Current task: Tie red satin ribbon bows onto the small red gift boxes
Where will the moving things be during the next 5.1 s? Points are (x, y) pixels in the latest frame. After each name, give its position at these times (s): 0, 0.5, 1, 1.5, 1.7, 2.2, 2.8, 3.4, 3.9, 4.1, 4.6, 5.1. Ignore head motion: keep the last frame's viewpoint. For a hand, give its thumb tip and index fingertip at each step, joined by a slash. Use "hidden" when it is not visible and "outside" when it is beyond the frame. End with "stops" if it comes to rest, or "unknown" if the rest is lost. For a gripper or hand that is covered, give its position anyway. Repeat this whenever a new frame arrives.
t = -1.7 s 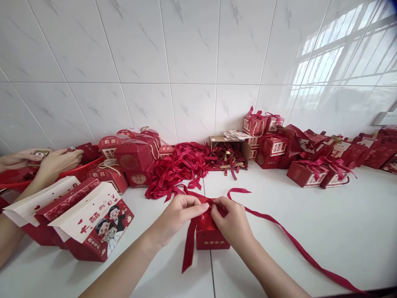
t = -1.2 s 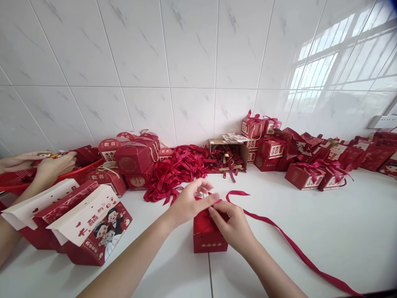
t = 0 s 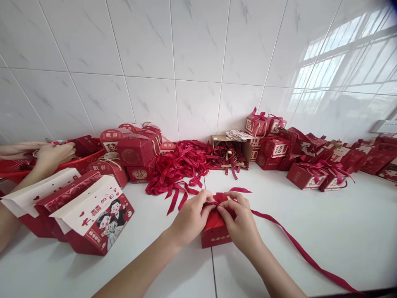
small square red gift box: (215, 229) (215, 231) (212, 238) (213, 238) (214, 238) (214, 236) (215, 237) (214, 235) (216, 236) stops
red satin ribbon: (217, 200) (215, 202) (218, 215) (217, 212) (214, 217) (216, 217) (218, 215) (218, 214) (218, 215) (219, 215) (223, 214) (223, 214)
left hand: (209, 204)/(211, 205) (213, 203)/(210, 205) (212, 212)/(212, 216) (212, 213)/(212, 215) (208, 216)/(210, 215) (210, 209)/(205, 211) (216, 213)/(206, 217) (215, 207)/(205, 215) (220, 206)/(217, 209) (220, 206)/(216, 210) (223, 212)/(218, 217) (220, 209)/(218, 213)
right hand: (221, 206)/(217, 212) (219, 202)/(213, 211) (227, 217)/(220, 216) (225, 211)/(210, 204) (223, 212)/(210, 213) (225, 216)/(210, 229) (222, 216)/(209, 226) (223, 215)/(213, 231) (224, 212)/(222, 205) (222, 214)/(220, 214) (233, 205)/(232, 210) (230, 213)/(228, 202)

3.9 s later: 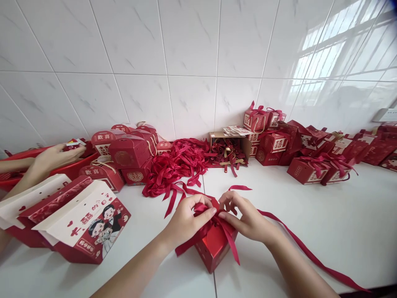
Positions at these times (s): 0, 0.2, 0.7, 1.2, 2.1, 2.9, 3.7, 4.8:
small square red gift box: (213, 240) (214, 240) (215, 238) (217, 240) (215, 237) (216, 242) (216, 245) (213, 253)
red satin ribbon: (216, 217) (216, 217) (221, 216) (221, 216) (218, 217) (218, 220) (218, 217) (217, 226)
left hand: (217, 208)/(214, 211) (217, 208)/(213, 212) (221, 214)/(216, 219) (217, 211)/(216, 216) (214, 213)/(208, 219) (213, 215)/(202, 220) (218, 219)/(194, 220) (216, 230)/(203, 229)
right hand: (222, 214)/(219, 207) (219, 216)/(218, 216) (231, 206)/(230, 211) (228, 215)/(226, 203) (232, 226)/(234, 217) (226, 217)/(230, 228) (223, 202)/(222, 213) (223, 214)/(237, 224)

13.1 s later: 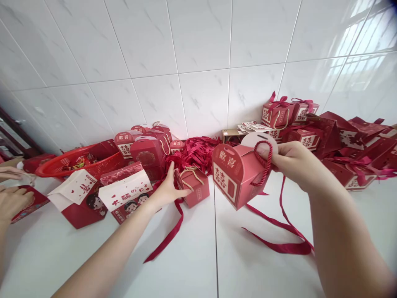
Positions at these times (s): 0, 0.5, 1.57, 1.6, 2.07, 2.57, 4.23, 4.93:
red gift box with red rope handles: (241, 174) (202, 212) (199, 217) (199, 217) (200, 218) (202, 218) (199, 217) (211, 227)
long red satin ribbon: (288, 244) (271, 221) (251, 215) (251, 214) (254, 221) (253, 224) hidden (205, 210)
red gift box with gold cord handles: (194, 186) (185, 179) stops
left hand: (191, 189)/(173, 161) (205, 207)/(202, 189) (199, 198)/(205, 196) (199, 198)/(205, 196) (200, 197)/(206, 198) (202, 196)/(205, 201) (190, 194)/(188, 188) (192, 207)/(193, 188)
right hand: (255, 151)/(275, 167) (250, 183)/(245, 188) (215, 192)/(222, 196) (216, 193)/(222, 196) (216, 192)/(223, 198) (214, 195)/(220, 201) unknown

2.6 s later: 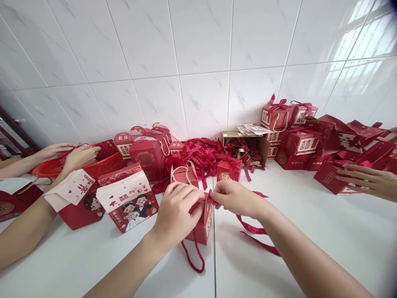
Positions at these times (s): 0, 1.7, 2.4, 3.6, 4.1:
red gift box with red rope handles: (200, 220) (198, 219) (210, 229) (209, 229) (208, 232)
long red satin ribbon: (251, 226) hidden (204, 212) (193, 207) (206, 211)
left hand: (201, 197)/(204, 203) (189, 195)/(187, 189) (191, 209)/(191, 189) (176, 222)/(172, 226) (195, 208)/(188, 214)

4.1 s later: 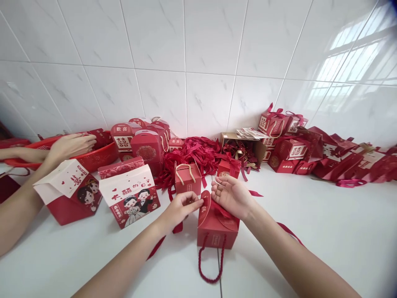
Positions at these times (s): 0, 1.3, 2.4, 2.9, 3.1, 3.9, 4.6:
long red satin ribbon: (214, 205) (225, 207) (228, 202) (226, 202) (225, 201) (232, 202) (245, 177)
left hand: (204, 202)/(196, 208) (208, 201)/(199, 203) (194, 225)/(196, 205) (174, 203)/(174, 204) (173, 197)/(172, 197) (165, 184)/(165, 181) (220, 133)/(220, 133)
right hand: (218, 179)/(219, 178) (242, 200)/(247, 212) (243, 218)/(235, 216) (260, 204)/(256, 203) (266, 201)/(262, 199) (283, 190)/(278, 193) (253, 137)/(247, 140)

